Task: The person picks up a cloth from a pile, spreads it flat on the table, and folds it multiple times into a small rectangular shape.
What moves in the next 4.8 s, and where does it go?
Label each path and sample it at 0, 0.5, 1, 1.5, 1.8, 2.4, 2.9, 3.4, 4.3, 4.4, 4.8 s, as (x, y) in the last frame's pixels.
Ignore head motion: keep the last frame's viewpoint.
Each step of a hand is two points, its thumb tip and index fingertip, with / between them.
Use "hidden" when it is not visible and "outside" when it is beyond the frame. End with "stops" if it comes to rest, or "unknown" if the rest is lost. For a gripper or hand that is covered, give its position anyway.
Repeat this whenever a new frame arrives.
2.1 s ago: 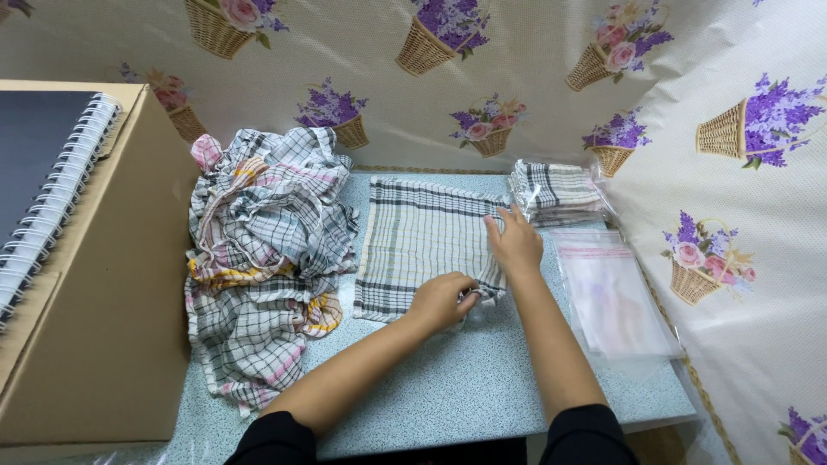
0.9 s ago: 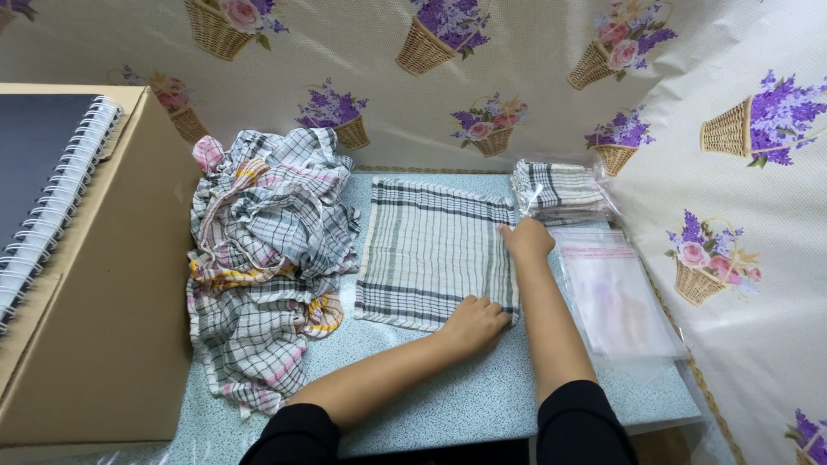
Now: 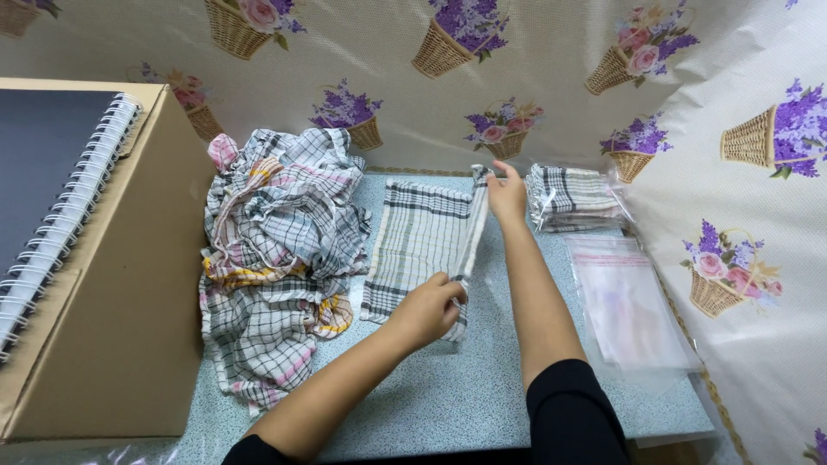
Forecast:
white plaid cloth with dark stripes: (439, 254) (418, 262) (449, 266) (483, 281) (467, 253) stops
left hand: (453, 307)/(463, 305) (408, 312)/(402, 308) (396, 301)/(390, 294) (412, 272)/(410, 258) (394, 238)/(398, 222) (393, 234)/(391, 205) (389, 234)/(390, 210) (416, 251)/(405, 220) (400, 240)/(391, 223) (399, 242)/(399, 230) (407, 227)/(415, 221)
right hand: (485, 178)/(490, 164) (418, 193)/(412, 186) (469, 250)/(483, 241) (505, 256)/(511, 255) (451, 246)/(449, 231) (422, 224)/(407, 217) (421, 238)/(411, 227) (420, 226)/(413, 221) (426, 235)/(425, 229) (425, 236)/(421, 224) (420, 229)/(415, 217)

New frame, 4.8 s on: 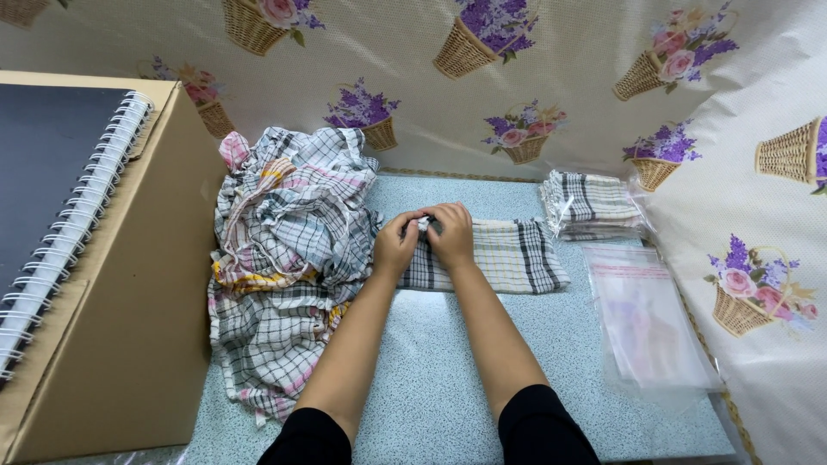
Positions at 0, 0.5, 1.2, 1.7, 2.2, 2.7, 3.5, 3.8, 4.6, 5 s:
left hand: (413, 223)/(422, 217) (430, 227)/(422, 216) (419, 213)/(420, 212) (411, 213)/(414, 211) (410, 214)/(409, 212) (394, 210)/(396, 207) (446, 256)/(446, 229) (455, 263)/(439, 229) (445, 261)/(425, 230) (426, 245)/(423, 239)
right hand: (426, 225)/(422, 213) (419, 219)/(423, 216) (429, 217)/(423, 204) (420, 218)/(423, 219) (422, 226)/(428, 222) (482, 225)/(484, 226) (521, 227)/(515, 219) (521, 236)/(527, 230) (525, 232)/(531, 222) (526, 229)/(527, 214)

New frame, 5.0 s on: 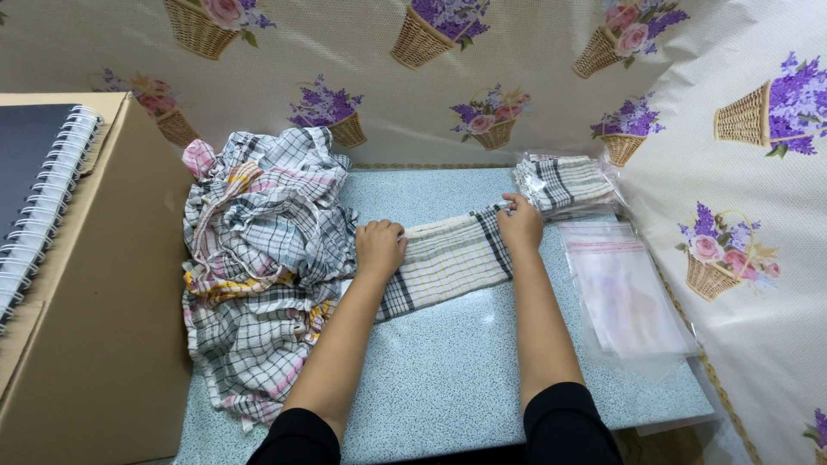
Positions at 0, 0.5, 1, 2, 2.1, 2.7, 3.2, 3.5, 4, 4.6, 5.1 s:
left hand: (405, 240)/(402, 235) (404, 241)/(395, 238) (393, 236)/(391, 237) (390, 236)/(388, 236) (390, 237)/(388, 236) (370, 238)/(376, 240) (378, 231)/(383, 229) (444, 269)/(443, 247) (441, 283)/(423, 235) (443, 295)/(425, 234) (439, 291)/(414, 222)
right hand: (502, 216)/(502, 201) (497, 212)/(498, 207) (501, 209)/(502, 206) (498, 208)/(503, 204) (498, 209)/(502, 205) (501, 209)/(501, 206) (503, 210)/(501, 206) (504, 211)/(500, 206) (507, 211)/(501, 207) (504, 214)/(498, 204) (424, 266)/(420, 241)

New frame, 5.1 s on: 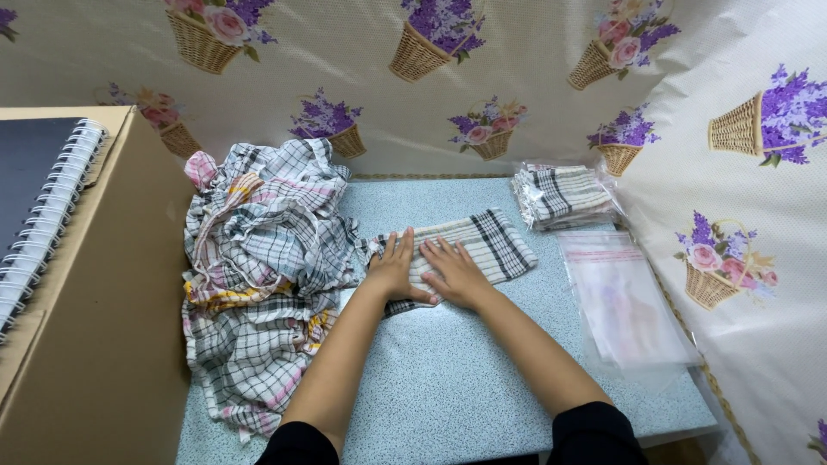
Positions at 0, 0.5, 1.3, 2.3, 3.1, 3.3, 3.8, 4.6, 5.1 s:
left hand: (437, 302)/(411, 233) (439, 305)/(417, 241) (433, 277)/(402, 228) (440, 271)/(417, 233) (418, 256)/(400, 224) (419, 256)/(396, 226) (426, 259)/(392, 225) (388, 240)/(384, 225) (376, 242)/(381, 230)
right hand: (422, 277)/(418, 252) (464, 247)/(471, 217) (472, 237)/(482, 217) (471, 247)/(485, 223) (412, 252)/(413, 230) (416, 249)/(424, 229) (461, 227)/(474, 213) (383, 299)/(385, 289) (374, 305)/(388, 295)

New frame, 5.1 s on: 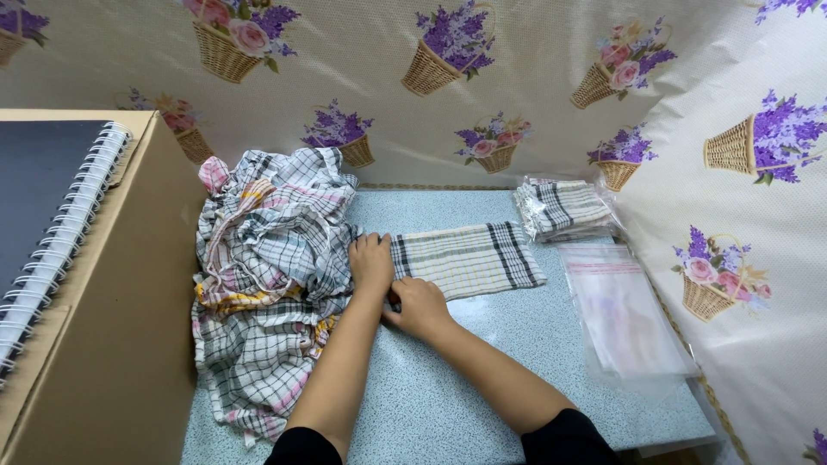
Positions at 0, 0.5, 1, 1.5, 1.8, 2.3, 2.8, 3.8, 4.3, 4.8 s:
white plaid cloth with dark stripes: (452, 262) (452, 265) (451, 267) (452, 265) (455, 266) (472, 263) stops
left hand: (384, 250)/(388, 239) (388, 252)/(383, 244) (383, 234)/(382, 227) (384, 235)/(382, 223) (404, 236)/(397, 225) (450, 274)/(428, 261) (460, 305)/(456, 298) (442, 285)/(425, 252) (453, 293)/(431, 255) (452, 294)/(424, 251)
right hand: (382, 312)/(396, 302) (396, 297)/(402, 296) (379, 310)/(376, 299) (390, 305)/(385, 302) (389, 280)/(410, 244) (444, 248)/(454, 233) (457, 247)/(464, 232) (451, 256)/(456, 247) (453, 250)/(456, 227) (419, 261)/(421, 243)

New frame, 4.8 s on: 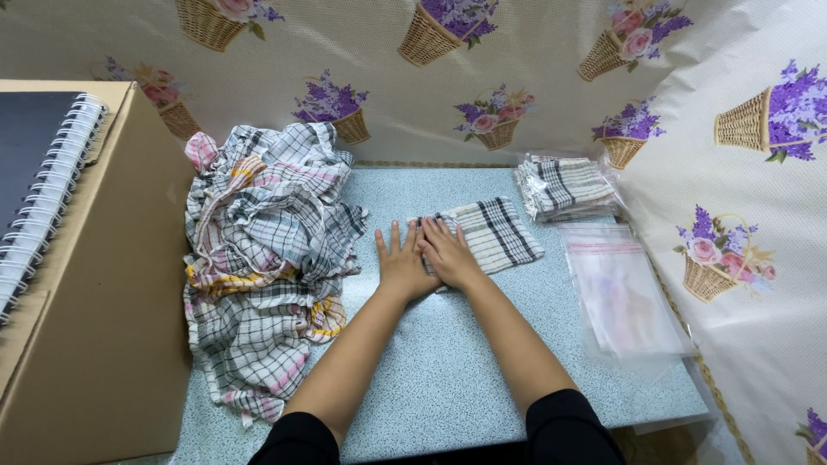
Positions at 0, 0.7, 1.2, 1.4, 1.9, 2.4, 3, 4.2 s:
white plaid cloth with dark stripes: (474, 243) (474, 241) (440, 230) (438, 231) (435, 231) (430, 251) stops
left hand: (452, 275)/(423, 230) (424, 223)/(417, 209) (413, 219)/(423, 223) (410, 225)/(414, 227) (413, 235)/(408, 236) (405, 238)/(409, 232) (402, 244)/(401, 230) (402, 252)/(398, 255)
right hand: (418, 241)/(421, 222) (421, 242)/(427, 227) (401, 285)/(395, 260) (402, 289)/(411, 270) (422, 252)/(420, 250) (447, 228)/(439, 240) (449, 246)/(451, 228) (450, 225)/(450, 221)

